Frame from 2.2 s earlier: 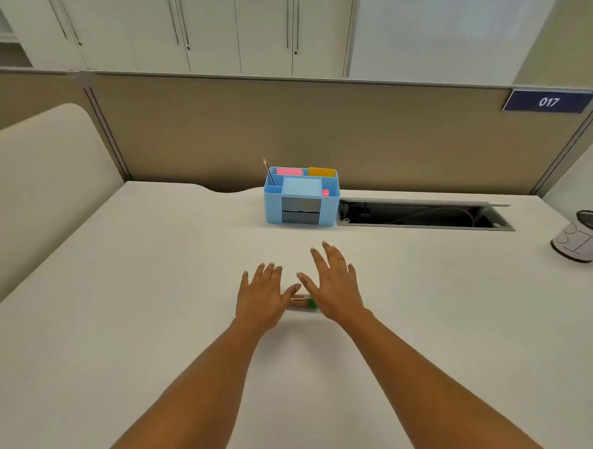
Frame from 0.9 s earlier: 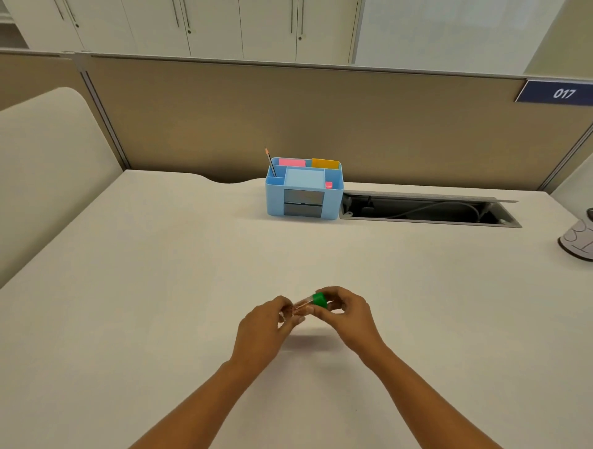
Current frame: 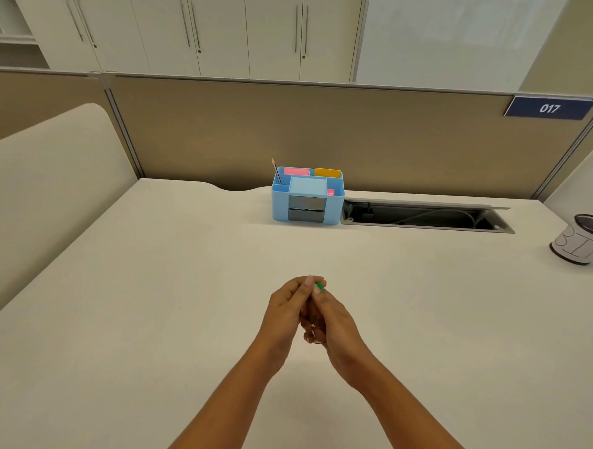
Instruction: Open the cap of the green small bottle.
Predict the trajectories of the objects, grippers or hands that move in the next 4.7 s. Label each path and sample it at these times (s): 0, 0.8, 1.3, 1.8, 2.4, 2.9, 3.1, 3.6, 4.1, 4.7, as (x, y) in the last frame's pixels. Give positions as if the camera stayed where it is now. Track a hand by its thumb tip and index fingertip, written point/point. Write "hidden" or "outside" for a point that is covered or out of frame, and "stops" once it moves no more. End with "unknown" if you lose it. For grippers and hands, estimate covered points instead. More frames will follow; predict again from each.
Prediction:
small clear bottle: (314, 319) (320, 319) (320, 311) hidden hidden hidden hidden hidden hidden (288, 290)
green bottle cap: (319, 287) (320, 285) (321, 279) (328, 288) (324, 295) (325, 300) (324, 300) (325, 300) (313, 294) (320, 276)
left hand: (310, 279)/(328, 280) (308, 276)/(332, 275) (326, 293)/(331, 286) (322, 295)/(318, 289) (319, 298)/(314, 306) (314, 290)/(311, 309) (314, 298)/(312, 313) (313, 292)/(308, 315) (312, 292)/(302, 301) (312, 283)/(310, 298)
right hand: (311, 285)/(299, 303) (311, 285)/(297, 287) (328, 277)/(312, 275) (310, 278)/(322, 287) (305, 287)/(318, 299) (312, 290)/(331, 312) (311, 291)/(329, 312) (311, 290)/(332, 309) (298, 297)/(304, 292) (317, 287)/(318, 270)

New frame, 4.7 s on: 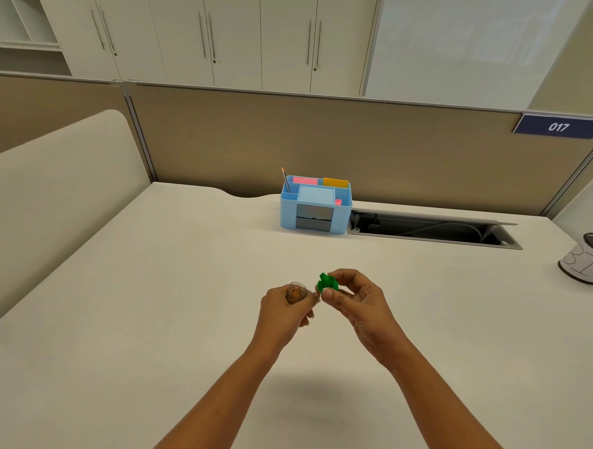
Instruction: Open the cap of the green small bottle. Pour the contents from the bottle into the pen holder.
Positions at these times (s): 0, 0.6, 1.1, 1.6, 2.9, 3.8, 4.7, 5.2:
small clear bottle: (296, 295) (299, 308) (287, 297) hidden (458, 299) outside outside outside
green bottle cap: (327, 283) (318, 281) (305, 285) (313, 295) (414, 308) (579, 253) hidden hidden
left hand: (319, 290)/(317, 305) (331, 284)/(326, 270) (321, 285)/(314, 276) (323, 294)/(322, 289) (416, 292)/(429, 304) outside/(592, 243) outside outside
right hand: (324, 294)/(325, 278) (327, 289)/(321, 284) (324, 281)/(324, 279) (287, 302)/(293, 287) (457, 291)/(459, 283) outside outside outside

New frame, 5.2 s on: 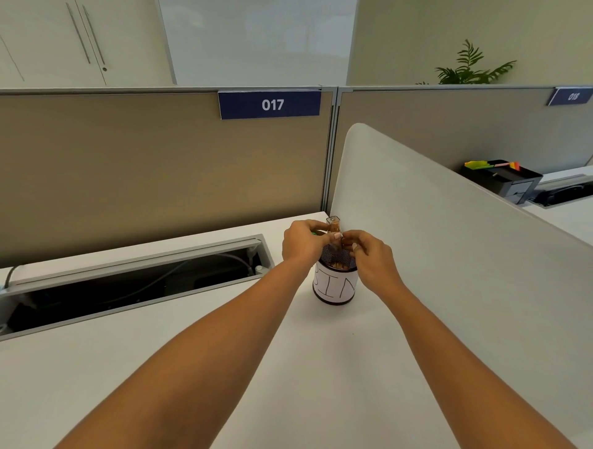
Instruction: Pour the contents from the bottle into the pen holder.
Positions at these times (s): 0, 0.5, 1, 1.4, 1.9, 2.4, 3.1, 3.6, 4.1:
left hand: (340, 230)/(330, 227) (330, 220)/(327, 236) (320, 220)/(309, 233) (328, 223)/(321, 234) (327, 214)/(321, 228) (331, 217)/(318, 233) (332, 215)/(321, 232) (336, 218)/(321, 234) (334, 215)/(326, 237)
right hand: (358, 244)/(344, 235) (343, 245)/(346, 236) (350, 252)/(338, 242) (338, 252)/(341, 238) (341, 240)/(346, 231) (342, 251)/(346, 241) (337, 259)/(342, 235) (340, 251)/(345, 242) (340, 258)/(343, 248)

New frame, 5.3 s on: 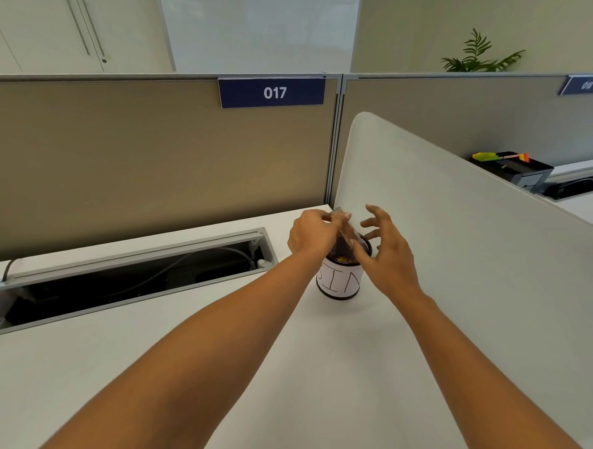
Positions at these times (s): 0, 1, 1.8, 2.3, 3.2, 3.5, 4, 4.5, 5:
left hand: (349, 206)/(338, 218) (349, 205)/(339, 223) (355, 205)/(334, 197) (362, 215)/(345, 211) (349, 207)/(344, 219) (354, 211)/(346, 221) (341, 206)/(332, 208) (350, 215)/(334, 203) (359, 219)/(345, 215)
right hand: (351, 237)/(366, 205) (344, 248)/(350, 223) (362, 250)/(356, 239) (358, 235)/(359, 204) (337, 244)/(345, 214) (337, 239)/(346, 216) (342, 256)/(344, 230) (352, 248)/(353, 243) (345, 237)/(357, 206)

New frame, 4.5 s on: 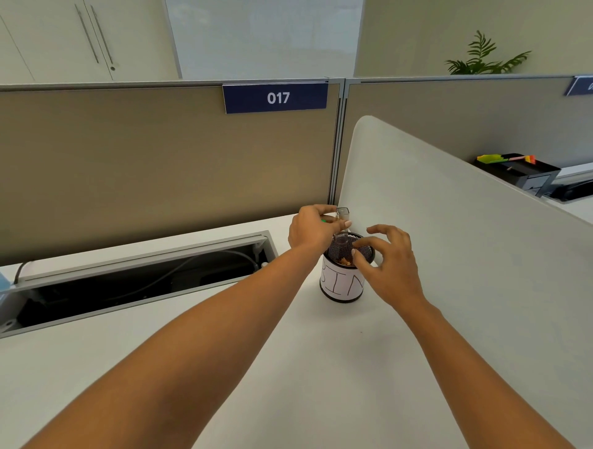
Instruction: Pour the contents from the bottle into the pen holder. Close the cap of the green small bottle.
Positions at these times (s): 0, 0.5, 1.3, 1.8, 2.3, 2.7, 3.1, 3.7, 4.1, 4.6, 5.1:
small clear bottle: (342, 227) (349, 232) (347, 227) (350, 229) (357, 224) (364, 230) (333, 237) (47, 385) hidden hidden hidden
green bottle cap: hidden hidden hidden hidden (315, 235) (319, 242) (299, 248) (2, 408) hidden hidden hidden
left hand: (352, 218)/(336, 206) (362, 222)/(348, 217) (343, 207)/(336, 226) (349, 212)/(342, 221) (303, 227)/(318, 223) (315, 237)/(320, 235) (297, 233)/(304, 242) outside/(23, 377) unknown
right hand: (355, 251)/(355, 246) (347, 240)/(360, 209) (348, 252)/(352, 236) (343, 239)/(358, 221) (348, 231)/(366, 207) (351, 236)/(368, 212) (325, 234)/(342, 221) (4, 395)/(70, 341) unknown

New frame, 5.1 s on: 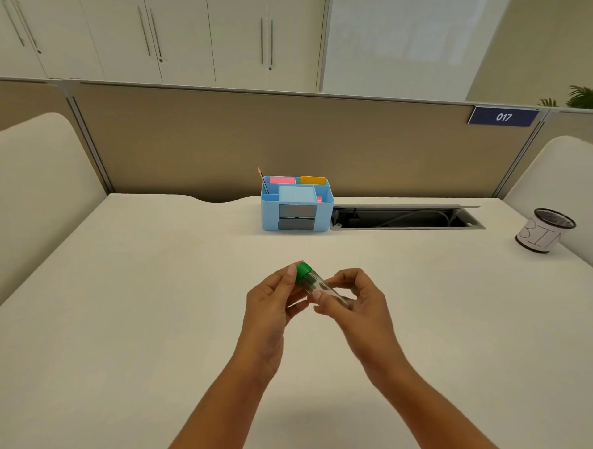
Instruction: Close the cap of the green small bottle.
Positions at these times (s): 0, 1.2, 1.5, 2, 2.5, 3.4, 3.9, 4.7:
small clear bottle: (324, 291) (309, 308) (301, 300) (288, 302) (292, 292) (286, 286) (289, 287) (287, 298)
green bottle cap: (303, 271) (322, 272) (320, 272) (311, 276) (315, 271) (316, 269) (315, 271) (290, 266)
left hand: (296, 268)/(310, 261) (317, 273)/(321, 257) (305, 267)/(318, 268) (299, 271)/(307, 281) (293, 267)/(311, 273) (317, 287)/(311, 260) (318, 290)/(309, 264) (302, 278)/(287, 262)
right hand: (312, 292)/(325, 282) (321, 263)/(319, 261) (320, 260)/(308, 251) (313, 279)/(300, 262) (315, 277)/(306, 258) (319, 271)/(304, 256) (316, 273)/(304, 255) (298, 300)/(289, 244)

